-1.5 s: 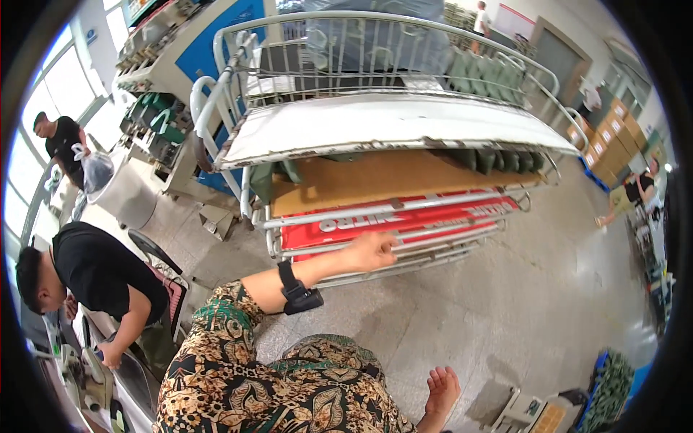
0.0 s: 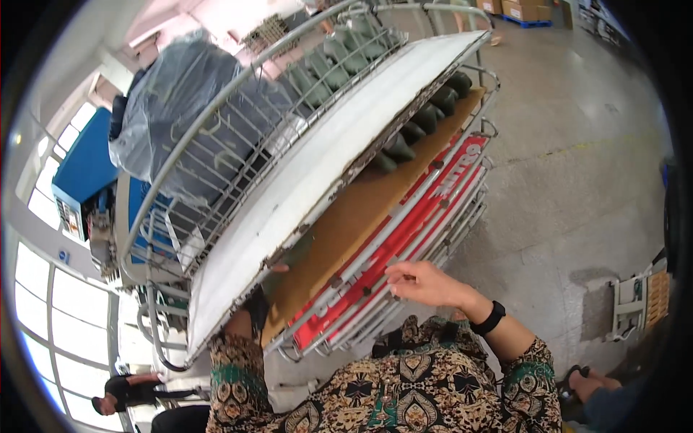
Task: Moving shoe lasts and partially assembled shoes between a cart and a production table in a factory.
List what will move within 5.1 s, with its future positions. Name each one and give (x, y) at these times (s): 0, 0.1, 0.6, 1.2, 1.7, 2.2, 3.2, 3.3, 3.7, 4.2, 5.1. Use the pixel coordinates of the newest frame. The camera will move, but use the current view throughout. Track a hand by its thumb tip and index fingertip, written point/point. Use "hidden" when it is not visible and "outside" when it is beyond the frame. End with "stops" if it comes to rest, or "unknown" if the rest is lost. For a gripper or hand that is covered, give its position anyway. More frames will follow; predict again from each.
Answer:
green shoe last: (297, 250) (300, 251) (395, 318) (506, 262) (493, 313) (484, 411) outside hidden hidden hidden hidden
green shoe last: hidden hidden hidden hidden (359, 201) (425, 349) outside outside outside hidden hidden
left hand: (283, 264)/(277, 244) (289, 267)/(283, 246) (356, 333)/(381, 302) (371, 205)/(365, 188) (371, 190)/(375, 181) (451, 321)/(455, 307) unknown
right hand: (395, 290)/(389, 272) (393, 282)/(388, 266) (399, 323)/(384, 298) (520, 274)/(489, 264) (507, 305)/(489, 293) (495, 411)/(490, 384) unknown

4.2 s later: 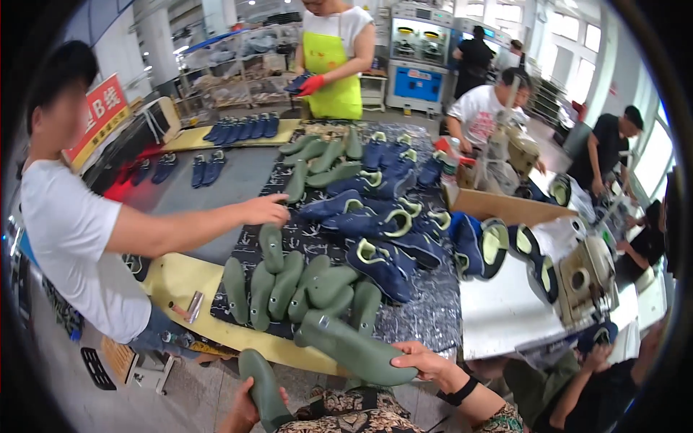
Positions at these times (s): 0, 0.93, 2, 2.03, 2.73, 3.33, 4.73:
green shoe last: (355, 349) (324, 165) hidden hidden hidden hidden hidden
green shoe last: (263, 390) (252, 399) (228, 338) (226, 330) (242, 288) stops
left hand: (247, 378)/(276, 383) (241, 404)/(272, 404) (218, 334)/(236, 333) (217, 327)/(233, 324) (247, 334)/(240, 316) (273, 370)/(279, 375) outside
right hand: (390, 362)/(379, 358) (319, 173)/(314, 173) (318, 386)/(310, 381) (316, 386)/(309, 381) (355, 376)/(345, 372) (316, 407)/(313, 399) outside

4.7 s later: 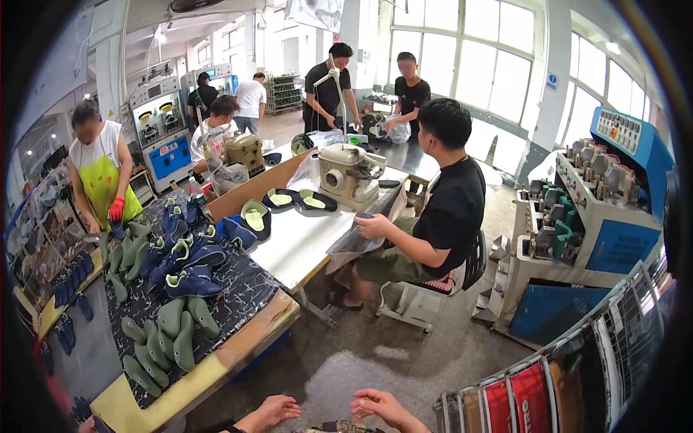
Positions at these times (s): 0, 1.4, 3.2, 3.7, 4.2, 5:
green shoe last: hidden hidden hidden (575, 349) (571, 351) (572, 368)
left hand: (290, 398)/(294, 403) (296, 403)/(299, 407) (374, 420)/(372, 423) (363, 425)/(363, 427) (362, 430)/outside (577, 356)/(584, 345)
right hand: (361, 399)/(355, 395) (353, 430)/(354, 426) outside/(558, 432) outside/(561, 428) (566, 365)/(581, 357) (566, 372)/(580, 358)

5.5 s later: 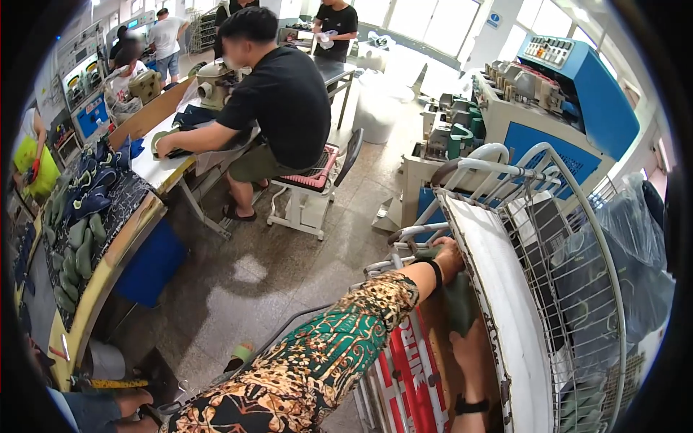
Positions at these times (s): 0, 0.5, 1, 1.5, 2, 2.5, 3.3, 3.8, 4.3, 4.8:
green shoe last: (429, 254) (297, 292) (141, 297) (87, 276) (64, 232) (64, 232) (64, 232) (64, 232) hidden hidden
green shoe last: (460, 303) (392, 363) (150, 292) (103, 263) (83, 187) (49, 180) hidden hidden hidden hidden
left hand: (460, 262)/(465, 252) (267, 303)/(282, 282) (108, 302)/(122, 303) (63, 274)/(70, 270) (68, 254)/(72, 249) (69, 259)/(74, 255) (90, 246)/(97, 244) (116, 274)/(125, 275) (190, 338)/(201, 343) (235, 346)/(243, 352)
right hand: (456, 336)/(478, 317) (408, 407)/(413, 390) (177, 300)/(183, 297) (119, 253)/(125, 258) (97, 175)/(100, 186) (56, 182)/(55, 192) (94, 234)/(98, 241) (124, 277)/(130, 279) (223, 377)/(226, 367) (272, 386)/(271, 377)

